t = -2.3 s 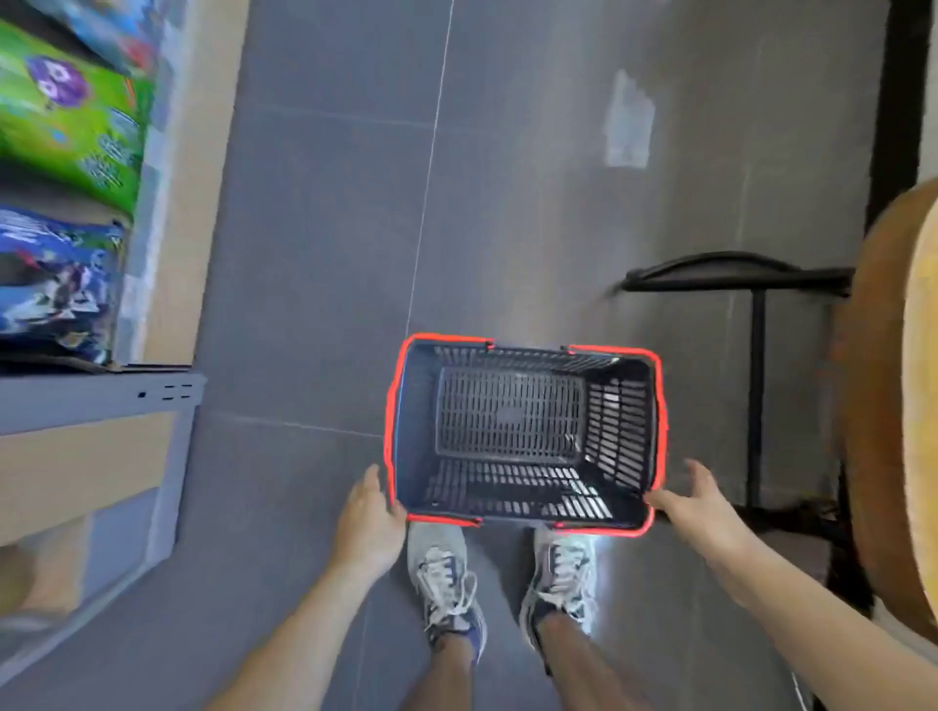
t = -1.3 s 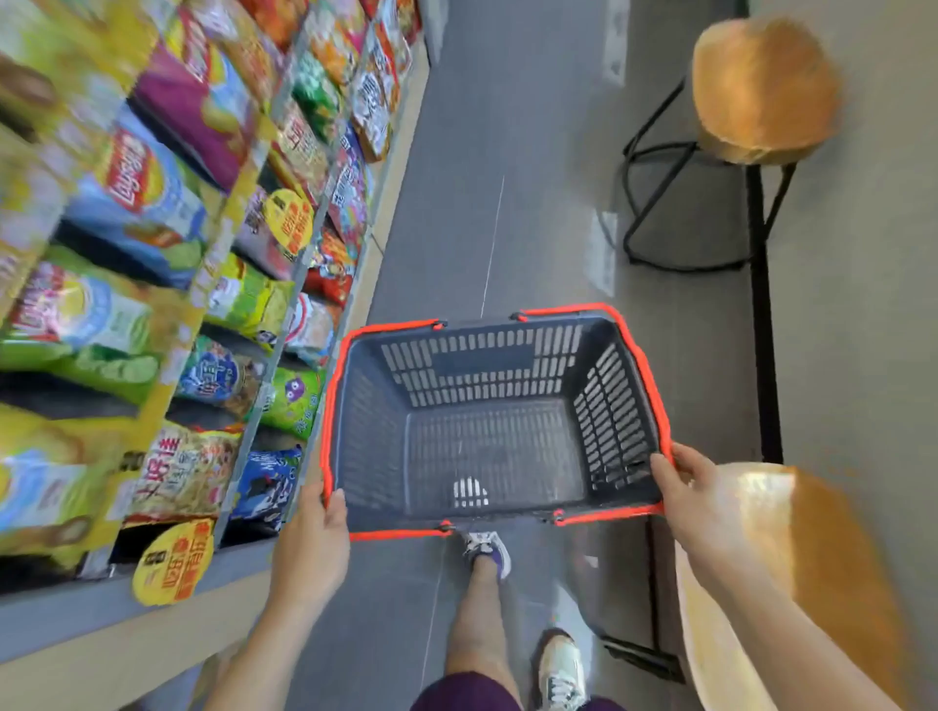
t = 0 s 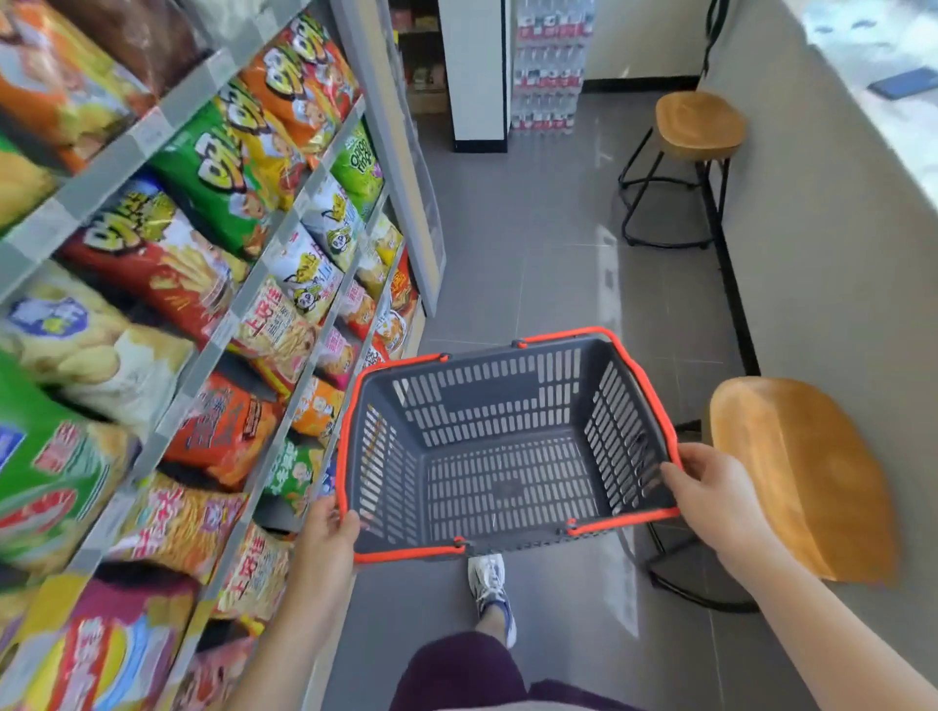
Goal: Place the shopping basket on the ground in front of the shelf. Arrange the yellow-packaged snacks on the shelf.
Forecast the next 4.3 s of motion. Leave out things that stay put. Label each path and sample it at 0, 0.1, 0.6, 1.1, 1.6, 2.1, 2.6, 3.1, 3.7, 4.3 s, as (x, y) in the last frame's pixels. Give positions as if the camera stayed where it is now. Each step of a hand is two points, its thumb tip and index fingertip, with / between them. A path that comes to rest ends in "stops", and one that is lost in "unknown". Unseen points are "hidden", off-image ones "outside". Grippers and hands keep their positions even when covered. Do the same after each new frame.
black shopping basket with red handles: (506, 449) (494, 396) (501, 237) (493, 174) (465, 209) (455, 287) (450, 316) (442, 312) (442, 312) hidden
left hand: (350, 509)/(349, 496) (354, 449)/(348, 442) (403, 307)/(405, 310) (443, 269)/(438, 270) (464, 297)/(461, 302) (465, 355)/(460, 357) (460, 376)/(457, 377) (457, 368)/(440, 380) (418, 233)/(416, 208) outside
right hand: (664, 467)/(649, 461) (644, 413)/(631, 409) (607, 242)/(602, 242) (560, 156)/(547, 158) (501, 186)/(494, 190) (484, 266)/(476, 270) (483, 295)/(474, 298) (473, 286)/(465, 285) (419, 153)/(412, 155) outside

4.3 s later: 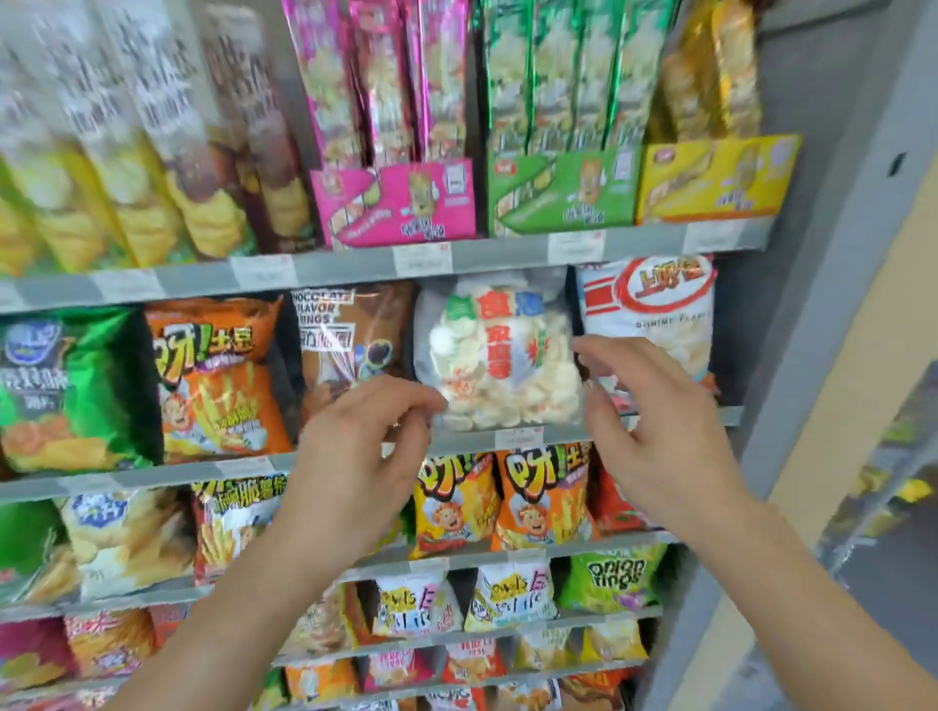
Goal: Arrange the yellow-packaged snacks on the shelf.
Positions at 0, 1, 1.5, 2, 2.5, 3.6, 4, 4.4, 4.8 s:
long yellow snack pack: (737, 73) (739, 62) outside (829, 71) (892, 89) (815, 142) (818, 118) (810, 149) (817, 78)
left hand: (416, 412)/(441, 407) (675, 178)/(704, 141) (774, 123)/(760, 85) (725, 189)/(736, 178) (769, 210)/(790, 254) outside outside/(751, 26) (709, 19)/(728, 54) outside
right hand: (593, 385)/(572, 342) (724, 116)/(749, 91) outside (784, 122)/(811, 29) (830, 141)/(792, 97) (754, 282)/(750, 229) (797, 245)/(750, 234) (754, 265)/(786, 219) (744, 233)/(751, 196)

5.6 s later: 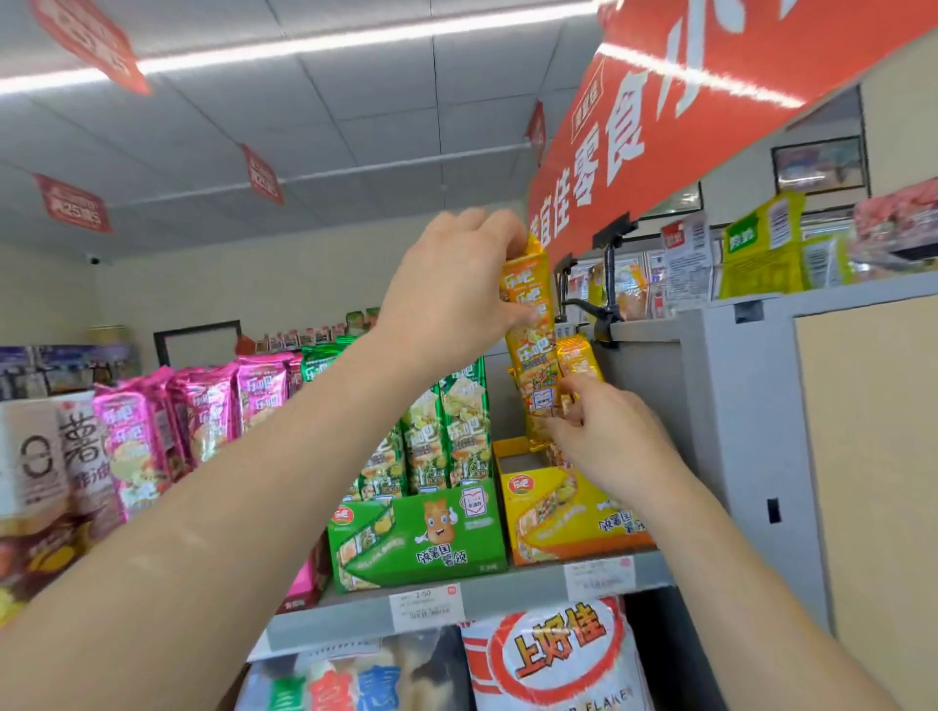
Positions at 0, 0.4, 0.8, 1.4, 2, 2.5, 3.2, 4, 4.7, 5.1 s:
long yellow snack pack: (533, 349) (524, 359) (515, 383) (511, 389) (511, 422) stops
long yellow snack pack: hidden hidden hidden hidden (584, 381) (568, 393) (603, 280) (536, 657) outside outside
left hand: (545, 310)/(515, 246) (527, 311)/(495, 246) (525, 334)/(496, 291) (527, 500)/(537, 451) (508, 538)/(523, 509) (526, 471)/(538, 458) (579, 491)/(577, 455) outside/(591, 677) outside outside
right hand: (545, 411)/(553, 380) (572, 409)/(595, 376) (527, 402)/(517, 369) (510, 416)/(534, 405) (594, 414)/(611, 386) (575, 418)/(601, 412) (571, 339)/(630, 288) (568, 597)/(586, 541) outside/(525, 618) outside/(611, 591)

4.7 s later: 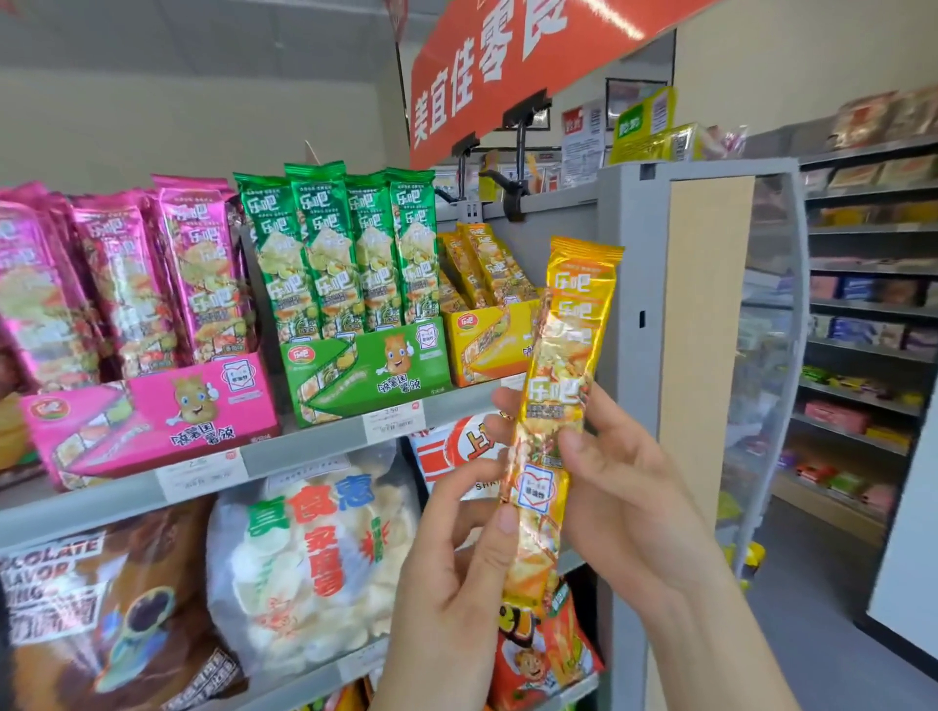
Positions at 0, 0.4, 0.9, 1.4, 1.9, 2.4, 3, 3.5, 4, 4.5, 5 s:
long yellow snack pack: (555, 425) (592, 385) (609, 410) (591, 405) (607, 344) (514, 162) (440, 234) (428, 248) (434, 267) stops
long yellow snack pack: hidden hidden hidden hidden hidden hidden hidden hidden (485, 255) (531, 183) (623, 203)
left hand: (516, 517)/(522, 471) (626, 512)/(578, 434) (690, 536)/(627, 432) (572, 567)/(619, 457) (660, 462)/(607, 392) (534, 281)/(525, 258) (479, 366)/(476, 340) (456, 363)/(468, 343) (500, 317)/(486, 289) (496, 338)/(492, 321) (572, 340)/(535, 309)
right hand: (552, 437)/(519, 372) (574, 403)/(576, 346) (621, 382)/(563, 360) (598, 406)/(586, 373) (632, 322)/(579, 326) (504, 210)/(518, 161) (425, 272)/(462, 241) (422, 288)/(449, 261) (490, 286)/(504, 268) (507, 224)/(532, 183) (592, 243)/(605, 212)

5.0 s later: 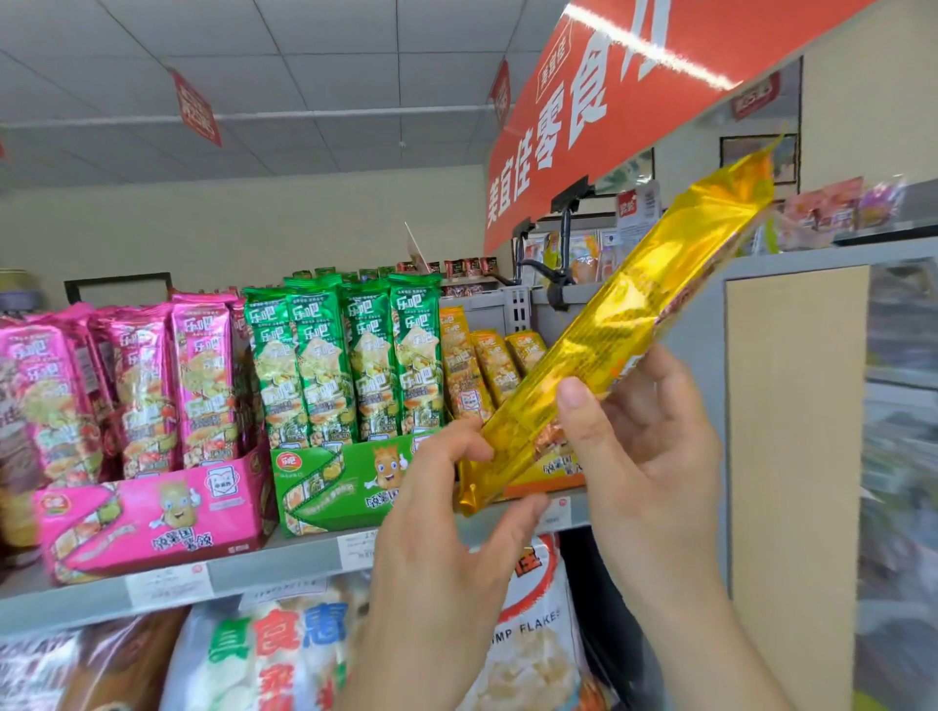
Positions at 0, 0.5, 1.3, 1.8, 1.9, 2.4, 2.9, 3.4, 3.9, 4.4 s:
long yellow snack pack: (616, 330) (636, 516) (652, 617) (647, 631) (638, 667) outside (654, 655) (618, 548) (625, 458) (496, 226)
left hand: (553, 499)/(500, 456) outside/(643, 625) outside outside/(634, 659) outside/(634, 658) outside/(652, 698) outside (580, 679)/(567, 638) (633, 619)/(598, 512) (485, 343)/(478, 255)
right hand: (566, 383)/(591, 340) (626, 522)/(568, 471) (656, 583)/(644, 490) (641, 618)/(645, 482) (646, 581)/(637, 477) (643, 530)/(618, 480) (678, 476)/(658, 443) (665, 491)/(630, 440) (608, 416)/(596, 371) (484, 214)/(483, 192)

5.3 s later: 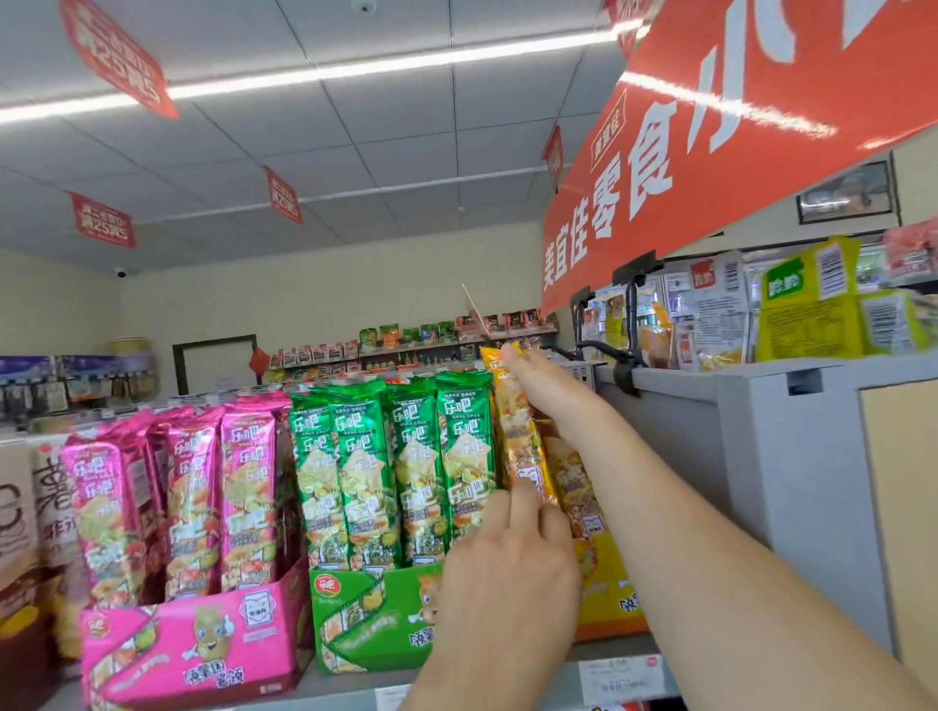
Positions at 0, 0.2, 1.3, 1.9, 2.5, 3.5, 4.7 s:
long yellow snack pack: (519, 432) (515, 442) (518, 439) (525, 456) stops
long yellow snack pack: (611, 465) (611, 465) (611, 465) (611, 465) (606, 457) (616, 378) outside
left hand: (546, 557)/(537, 556) (550, 593)/(535, 550) (544, 576)/(537, 564) (544, 613)/(549, 569) (560, 575)/(571, 568) (585, 551)/(589, 497) outside
right hand: (503, 343)/(515, 353) (488, 356)/(511, 356) (498, 380)/(518, 360) (551, 472)/(544, 465) (563, 456)/(576, 428) (595, 347)/(669, 256) outside/(699, 634)

